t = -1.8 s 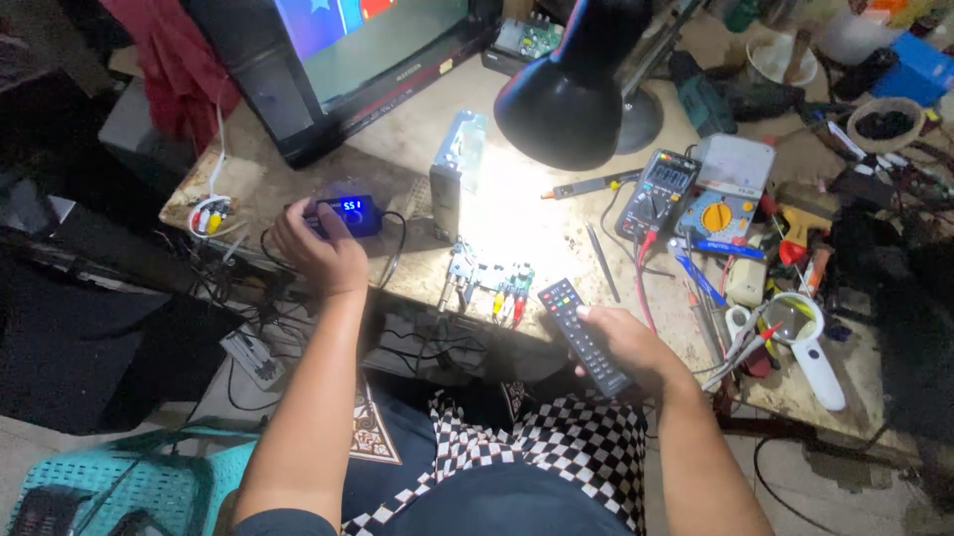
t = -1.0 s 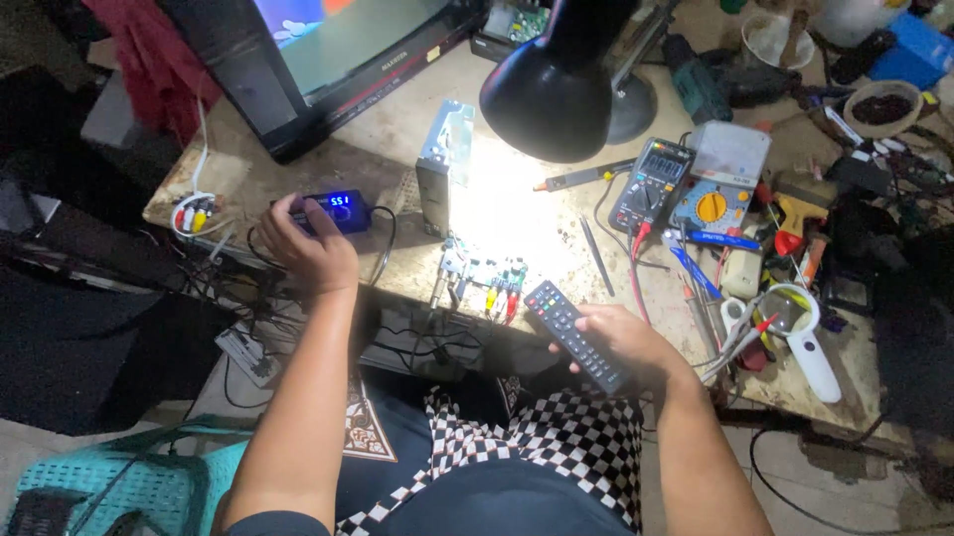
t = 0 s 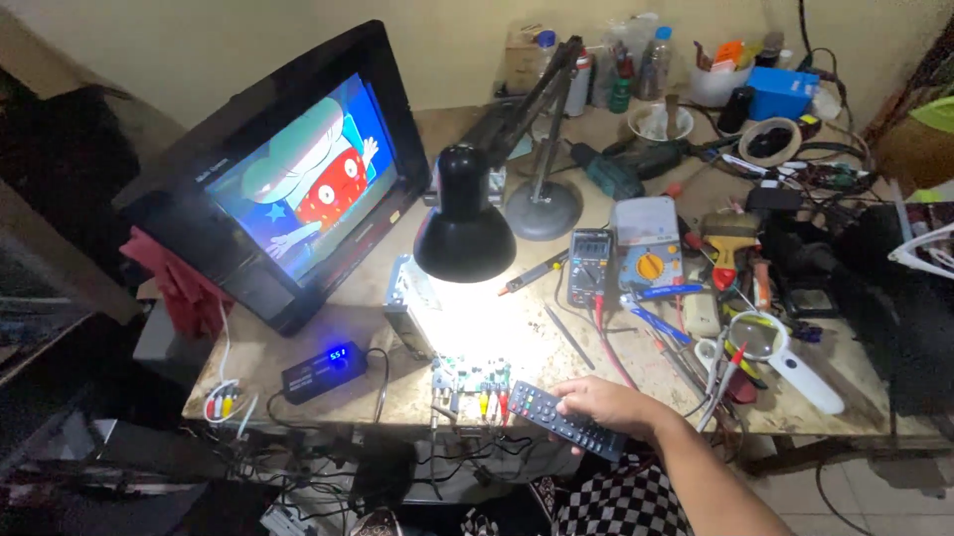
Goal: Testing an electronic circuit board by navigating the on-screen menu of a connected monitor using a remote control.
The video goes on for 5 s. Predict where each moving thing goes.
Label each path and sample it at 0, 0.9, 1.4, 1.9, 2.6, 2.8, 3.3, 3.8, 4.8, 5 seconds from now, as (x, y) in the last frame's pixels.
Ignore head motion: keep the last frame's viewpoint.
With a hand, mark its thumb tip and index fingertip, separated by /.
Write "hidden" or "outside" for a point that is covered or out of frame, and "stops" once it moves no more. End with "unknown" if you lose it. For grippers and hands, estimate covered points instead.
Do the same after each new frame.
left hand: (151, 436)/(116, 428) (118, 514)/(113, 514) unknown
right hand: (560, 408)/(545, 400) (556, 404)/(554, 390) (557, 407)/(555, 388) (562, 409)/(562, 391) (574, 409)/(569, 396) (577, 405)/(571, 395) (564, 404)/(554, 408) (564, 407)/(554, 396) (555, 402)/(552, 406) (553, 402)/(553, 410)

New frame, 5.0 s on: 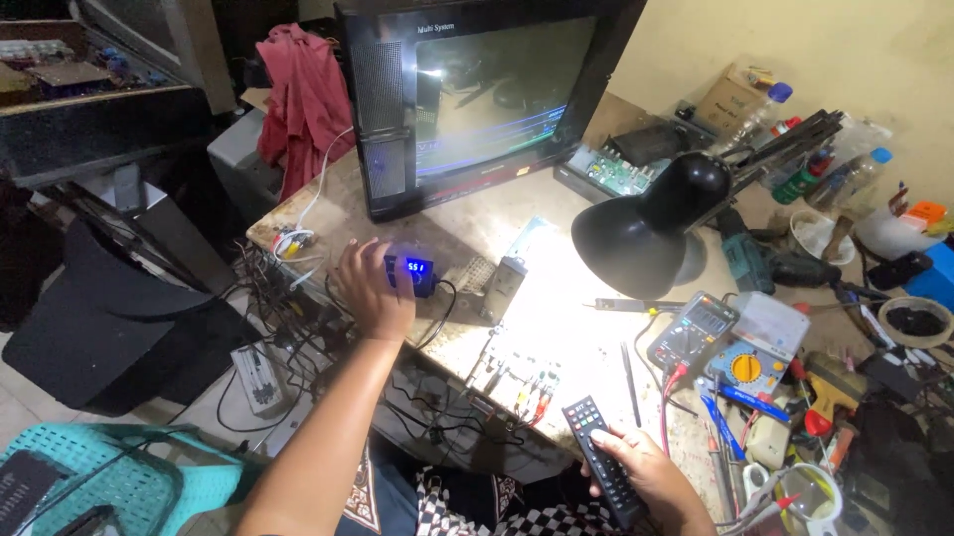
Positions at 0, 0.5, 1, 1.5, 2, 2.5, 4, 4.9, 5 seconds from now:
black remote control: (604, 462) (606, 461) (605, 463) (605, 464) (606, 460) (611, 463) (566, 491) (543, 488) (553, 478)
right hand: (595, 435)/(586, 440) (604, 443)/(591, 459) (595, 443)/(582, 458) (589, 446)/(588, 445) (595, 443)/(594, 451) (604, 456)/(607, 426) (572, 483)/(551, 459) (543, 490)/(526, 464) (547, 492)/(536, 461)

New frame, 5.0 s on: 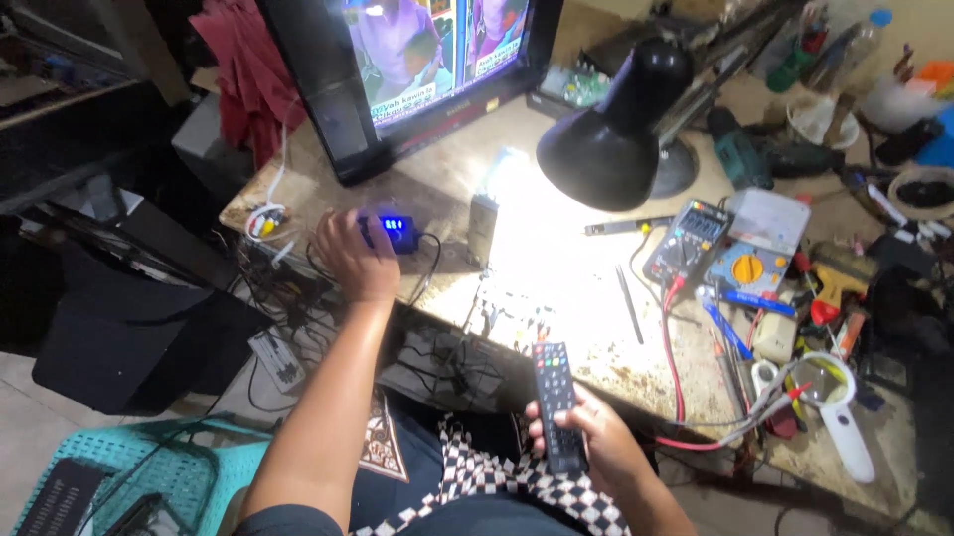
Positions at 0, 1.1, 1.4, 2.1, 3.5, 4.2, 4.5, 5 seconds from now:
black remote control: (559, 408) (553, 423) (548, 428) (539, 438) (539, 444) (547, 434) (586, 399) (603, 383)
right hand: (554, 421)/(540, 394) (538, 418)/(536, 412) (537, 418)/(529, 409) (535, 417)/(521, 416) (536, 420)/(522, 425) (542, 414)/(530, 410) (578, 389)/(574, 366) (599, 363)/(580, 360)

